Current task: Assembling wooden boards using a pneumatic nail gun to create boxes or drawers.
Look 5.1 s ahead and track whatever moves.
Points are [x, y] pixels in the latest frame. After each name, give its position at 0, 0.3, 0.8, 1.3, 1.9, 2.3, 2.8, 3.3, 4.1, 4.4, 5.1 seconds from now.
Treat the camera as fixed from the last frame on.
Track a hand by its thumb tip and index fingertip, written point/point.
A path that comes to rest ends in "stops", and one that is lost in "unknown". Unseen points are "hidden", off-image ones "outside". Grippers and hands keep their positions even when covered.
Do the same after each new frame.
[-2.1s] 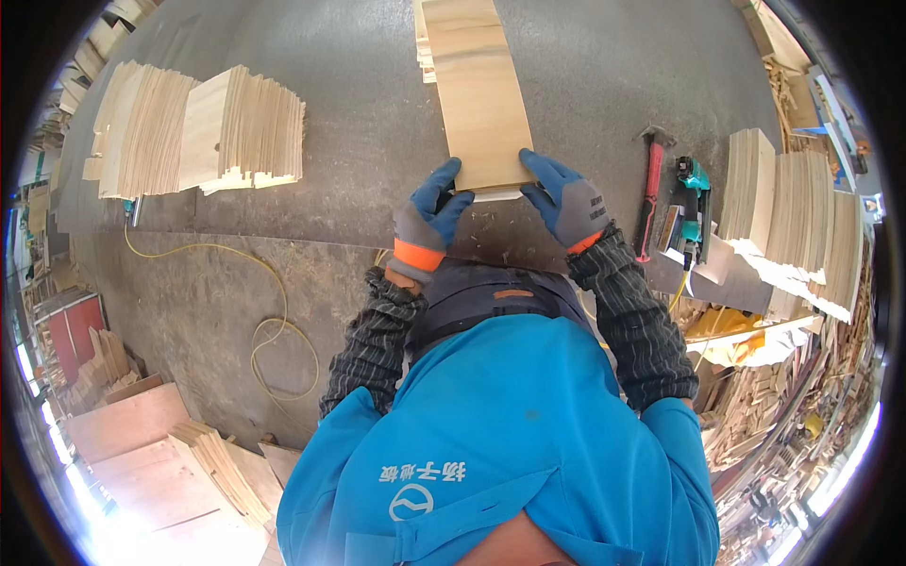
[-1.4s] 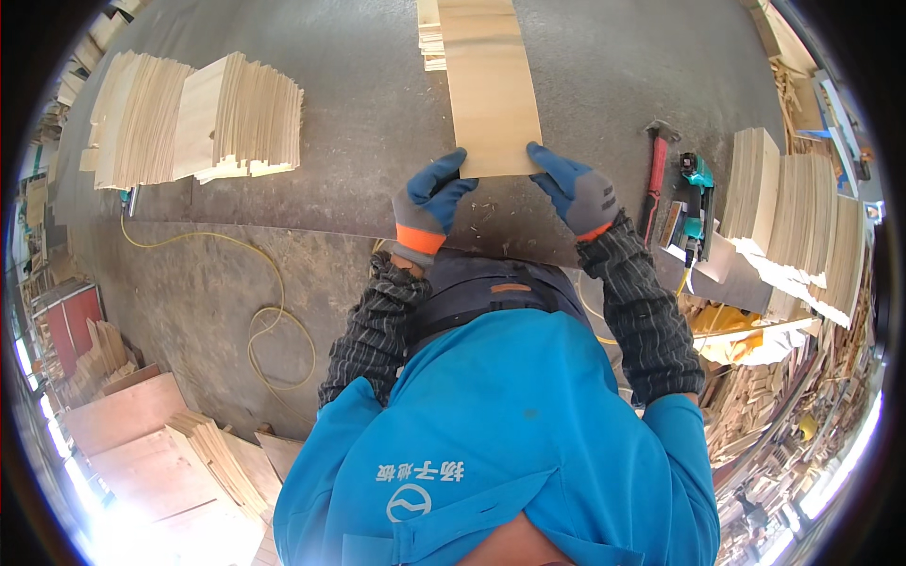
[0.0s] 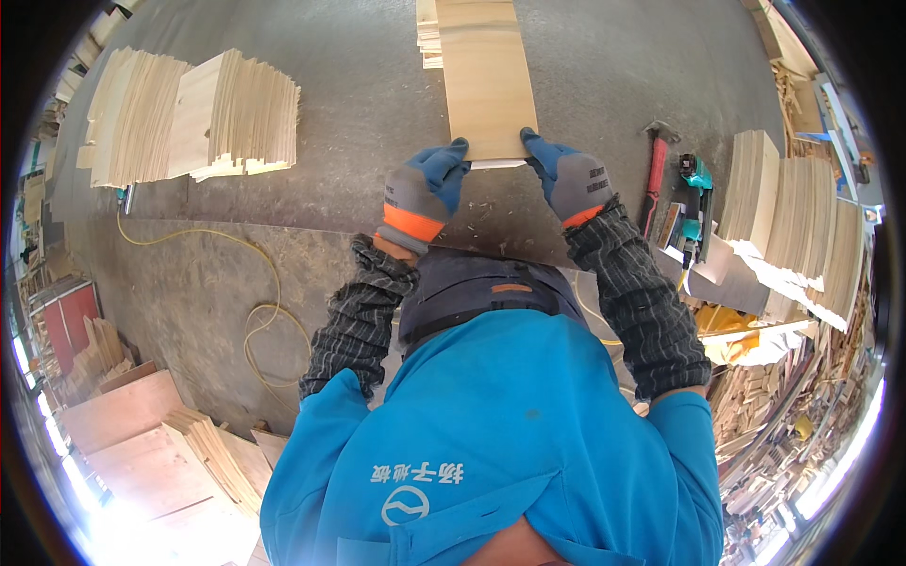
teal pneumatic nail gun: [695, 200] [695, 200] [695, 200] [688, 191] [734, 205] [664, 210] [598, 190] [593, 190] [592, 192] [594, 191] [600, 207]
left hand: [464, 167]/[464, 148] [473, 175]/[463, 143] [493, 163]/[502, 145] [486, 158]/[488, 143] [499, 164]/[500, 145] [509, 168]/[510, 149] [519, 169]/[518, 149] [521, 170]/[520, 150] [523, 171]/[523, 150] [522, 167]/[522, 149] [474, 178]/[469, 141]
right hand: [545, 159]/[531, 129] [546, 161]/[533, 132] [532, 163]/[525, 133] [681, 202]/[701, 193] [727, 202]/[724, 207] [661, 243]/[645, 244] [599, 221]/[589, 204] [594, 219]/[584, 204] [591, 218]/[581, 203] [592, 216]/[584, 210] [595, 242]/[585, 254]

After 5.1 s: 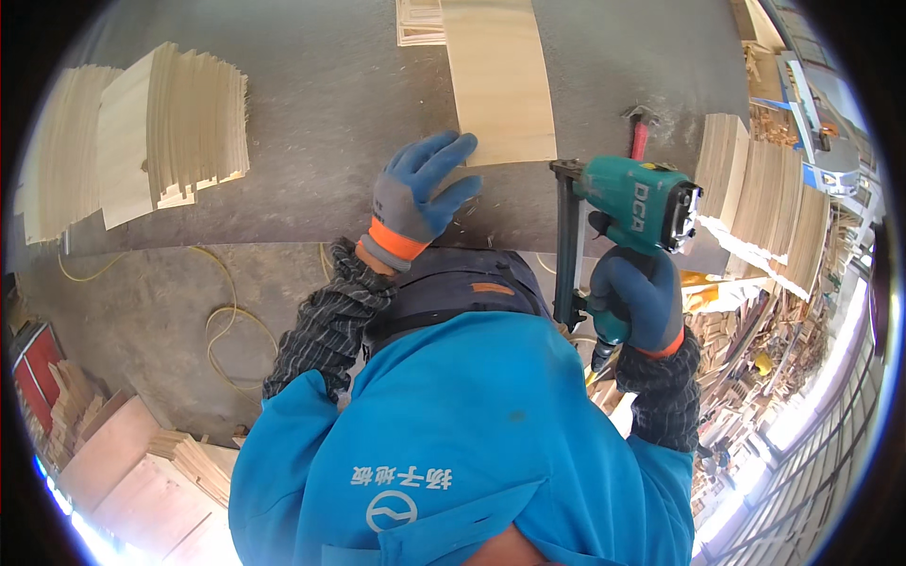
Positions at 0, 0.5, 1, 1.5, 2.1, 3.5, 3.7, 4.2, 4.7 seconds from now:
long plywood board with dark streak: [498, 59] [497, 59] [498, 58] [497, 58] [495, 58] [485, 44] [519, 67] [613, 196] [643, 124]
short plywood panel: hidden hidden hidden hidden hidden hidden hidden [554, 132] [595, 52]
teal pneumatic nail gun: [626, 235] [565, 217] [562, 210] [588, 214] [611, 216] [581, 205] [579, 203] [610, 250] [610, 250]
right hand: [617, 265]/[602, 272] [564, 247]/[556, 255] [553, 241]/[546, 244] [580, 241]/[561, 218] [605, 241]/[586, 219] [570, 218]/[588, 199] [569, 211]/[600, 182] [684, 250]/[664, 232] [631, 218]/[630, 196]

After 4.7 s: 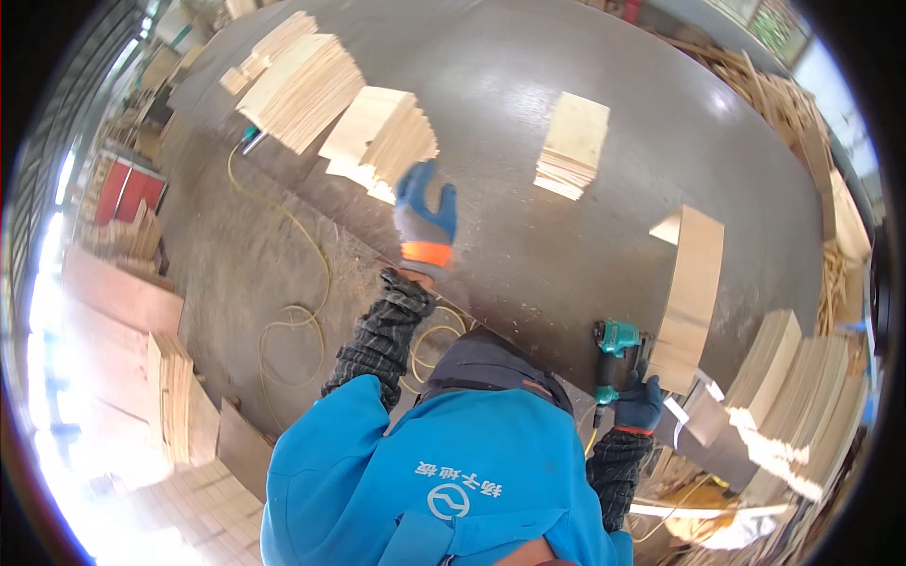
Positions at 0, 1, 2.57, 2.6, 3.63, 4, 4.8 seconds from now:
long plywood board with dark streak: [692, 297] [676, 271] [661, 261] [660, 261] [648, 247] stops
short plywood panel: [667, 229] [658, 212] [660, 206] [660, 205] hidden hidden [654, 193]
short plywood panel with knot: [358, 125] [418, 137] [537, 278] [539, 276] hidden hidden [587, 319]
left hand: [455, 186]/[438, 162] [366, 158]/[396, 155] [514, 270]/[533, 257] [516, 269]/[536, 254] [576, 286]/[582, 277] [581, 292]/[588, 284] [586, 302]/[594, 296]
right hand: [660, 380]/[666, 363] [650, 337]/[643, 323] [628, 326]/[615, 317] [628, 326]/[615, 317] [595, 300]/[569, 307] [613, 332]/[634, 327] [604, 327]/[627, 300]

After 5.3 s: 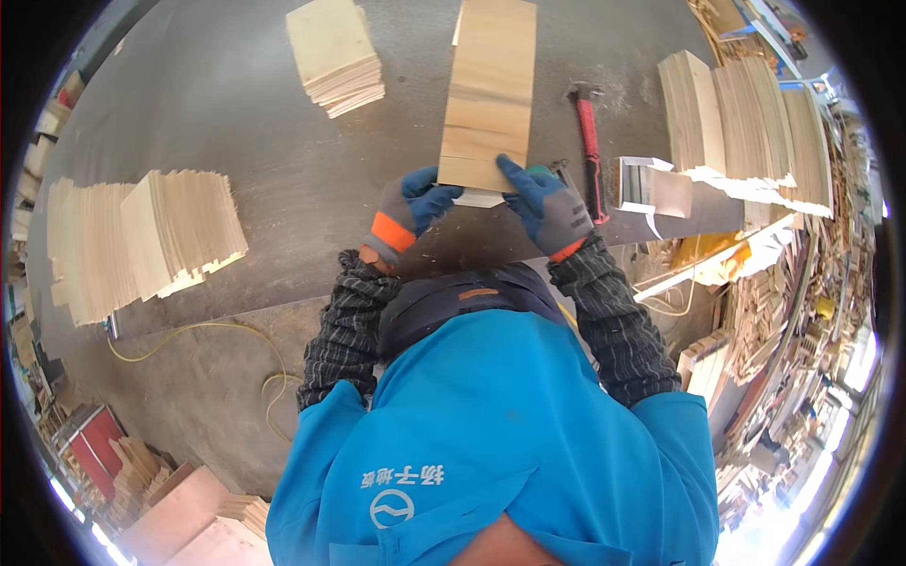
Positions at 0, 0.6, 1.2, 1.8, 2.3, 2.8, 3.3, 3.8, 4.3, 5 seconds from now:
teal pneumatic nail gun: [549, 178] [549, 178] [549, 178] [549, 178] [549, 178] [549, 178] [549, 178] [549, 178] [542, 204] [563, 213]
left hand: [453, 184]/[457, 175] [446, 174]/[447, 161] [443, 176]/[440, 154] [442, 178]/[442, 157] [441, 179]/[440, 158] [444, 179]/[442, 159] [426, 175]/[425, 153] [478, 125]/[469, 124] [469, 123]/[462, 123] [480, 128]/[475, 128]
right hand: [517, 202]/[506, 160] [516, 192]/[505, 154] [519, 189]/[506, 150] [515, 188]/[507, 154] [520, 192]/[510, 158] [520, 194]/[511, 159] [518, 192]/[512, 155] [515, 195]/[501, 161] [550, 222]/[577, 189] [555, 239]/[571, 218]

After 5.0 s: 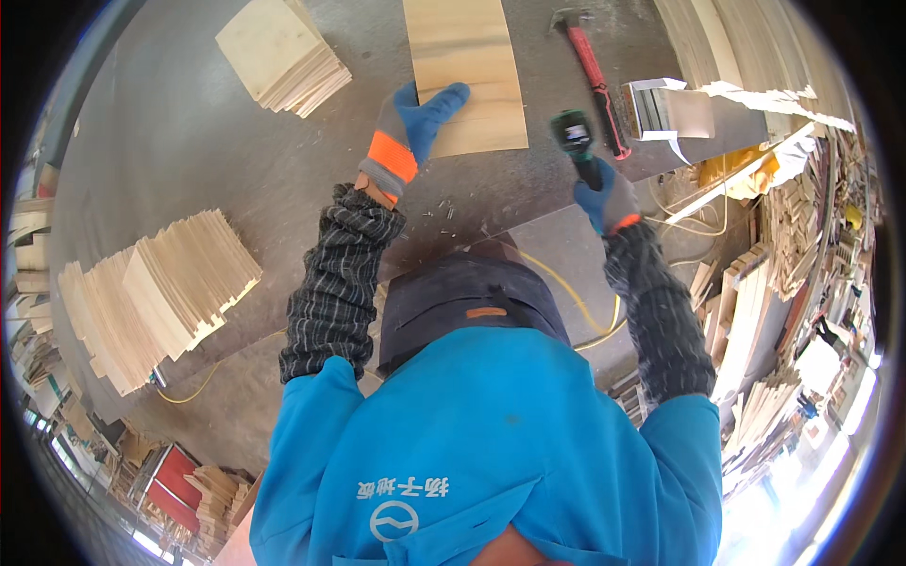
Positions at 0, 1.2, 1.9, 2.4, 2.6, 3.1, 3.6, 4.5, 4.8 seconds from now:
teal pneumatic nail gun: [580, 156] [595, 195] [618, 211] [634, 239] [628, 239] [589, 222] [528, 195] [549, 197] [559, 195]
left hand: [464, 86]/[460, 85] [474, 85]/[473, 84] [475, 86]/[472, 84] [448, 167]/[423, 116] [448, 159]/[441, 129] [446, 156]/[442, 136] stops
right hand: [578, 185]/[590, 158] [577, 239]/[571, 207] [599, 256]/[591, 247] [617, 276]/[613, 277] [608, 274]/[606, 268] [571, 267]/[574, 265] [514, 241]/[519, 208] [539, 238]/[536, 209] [550, 237]/[544, 208]

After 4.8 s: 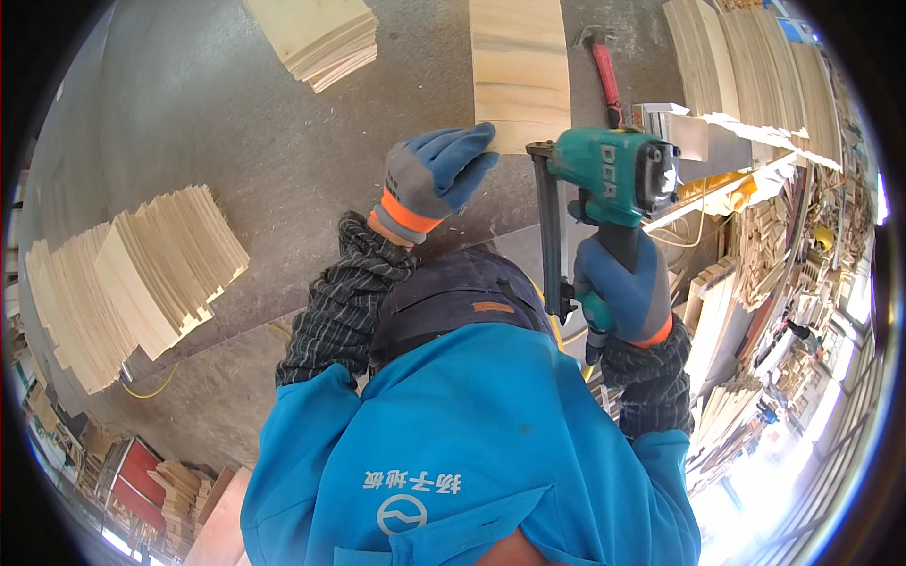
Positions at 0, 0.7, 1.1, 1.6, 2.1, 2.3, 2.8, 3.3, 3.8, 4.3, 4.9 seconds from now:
long plywood board with dark streak: [520, 52] [520, 54] [520, 51] [506, 32] [473, 33] [449, 51] [487, 74] [471, 81] [503, 61] [508, 44] [477, 70]
short plywood panel with knot: hidden hidden hidden hidden [557, 186] [543, 205] [490, 171] [503, 174] [410, 137] [400, 118] [474, 167]
teal pneumatic nail gun: [603, 209] [615, 212] [649, 220] [583, 159] stops
left hand: [489, 155]/[488, 134] [487, 155]/[486, 135] [482, 156]/[484, 138] [494, 97]/[478, 84] [453, 127]/[477, 112] [427, 151]/[471, 122] [438, 216]/[409, 184] [482, 188]/[475, 158] [364, 158]/[374, 135] [358, 138]/[372, 109] [460, 177]/[465, 157]
right hand: [591, 247]/[581, 218] [601, 249]/[588, 215] [626, 246]/[624, 237] [574, 178]/[599, 152] [572, 204]/[584, 158] [592, 218]/[599, 183] [493, 186]/[487, 169] [622, 189]/[644, 154] [708, 114]/[733, 107] [698, 97]/[720, 95] [729, 103]/[731, 107]

